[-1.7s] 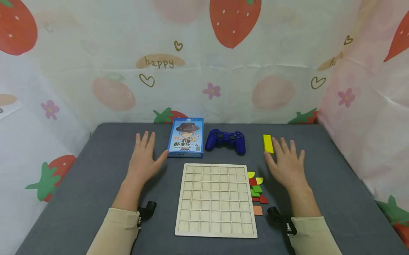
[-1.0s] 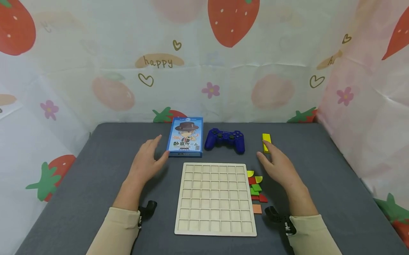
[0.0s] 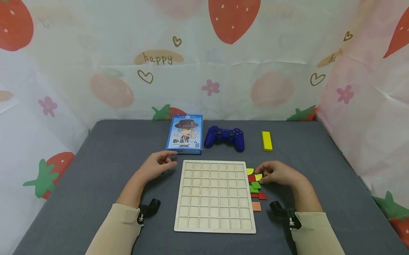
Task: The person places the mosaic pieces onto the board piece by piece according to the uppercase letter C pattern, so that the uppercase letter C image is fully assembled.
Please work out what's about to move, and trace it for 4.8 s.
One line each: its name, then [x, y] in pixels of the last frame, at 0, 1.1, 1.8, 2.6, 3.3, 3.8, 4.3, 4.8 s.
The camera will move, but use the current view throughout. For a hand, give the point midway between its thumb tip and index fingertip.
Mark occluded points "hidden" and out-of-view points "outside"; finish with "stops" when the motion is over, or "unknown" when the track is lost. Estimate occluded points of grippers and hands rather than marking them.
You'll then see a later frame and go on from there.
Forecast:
yellow quarter-circle tile: [258, 177] [257, 170] [260, 168] [252, 157] [235, 157] [224, 163] [223, 170] [224, 175]
left hand: [177, 156] [183, 172] stops
right hand: [251, 173] [250, 169] [252, 165] [245, 157] [230, 156] [219, 161] [217, 167] [218, 172]

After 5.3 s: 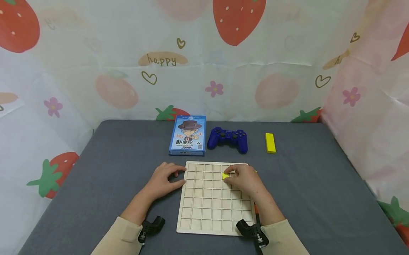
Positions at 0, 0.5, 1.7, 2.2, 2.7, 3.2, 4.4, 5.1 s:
red square tile: [255, 180] [255, 180] [255, 180] [255, 180] [254, 179] [255, 176] [259, 161] [243, 159]
right hand: [220, 173] [219, 171] [253, 157] [252, 172] [250, 174] [250, 173] [254, 159] [241, 158]

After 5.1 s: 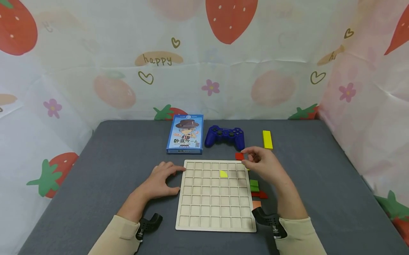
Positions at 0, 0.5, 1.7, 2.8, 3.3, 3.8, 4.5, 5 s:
red square tile: [240, 157] [228, 161] [215, 174] stops
right hand: [237, 156] [226, 160] [213, 171] [214, 166] [224, 159] [239, 156] [244, 162] [243, 164]

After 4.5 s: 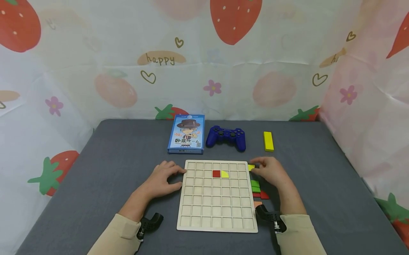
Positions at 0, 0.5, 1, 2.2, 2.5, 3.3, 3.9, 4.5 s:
yellow quarter-circle tile: [251, 167] [251, 167] [251, 168] [251, 167] [251, 167] [255, 154] [253, 145] [247, 148]
right hand: [245, 163] [244, 164] [244, 165] [244, 164] [244, 164] [247, 153] [244, 144] [238, 147]

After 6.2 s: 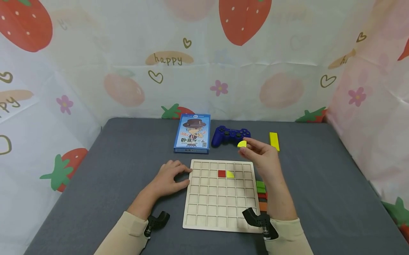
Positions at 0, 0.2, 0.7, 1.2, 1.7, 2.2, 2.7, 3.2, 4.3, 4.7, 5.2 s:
yellow quarter-circle tile: [242, 144] [238, 145] [222, 154] [214, 167] [213, 173] stops
green square tile: [261, 184] [261, 184] [261, 184] [261, 184] [261, 184] [261, 184] [261, 184] hidden [261, 184] [261, 181] [264, 165]
right hand: [238, 143] [234, 144] [220, 152] [212, 164] [211, 169] [211, 170] [212, 165] [231, 157] [255, 180] [256, 178] [257, 164]

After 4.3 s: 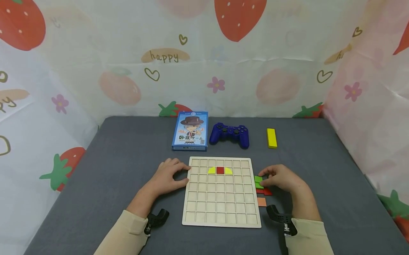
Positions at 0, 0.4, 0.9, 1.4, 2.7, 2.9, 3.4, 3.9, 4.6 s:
green square tile: [259, 180] [259, 177] [261, 162] [252, 157] [212, 172] [211, 175] [211, 179] stops
right hand: [253, 177] [254, 174] [255, 161] [247, 156] [209, 169] [209, 171] stops

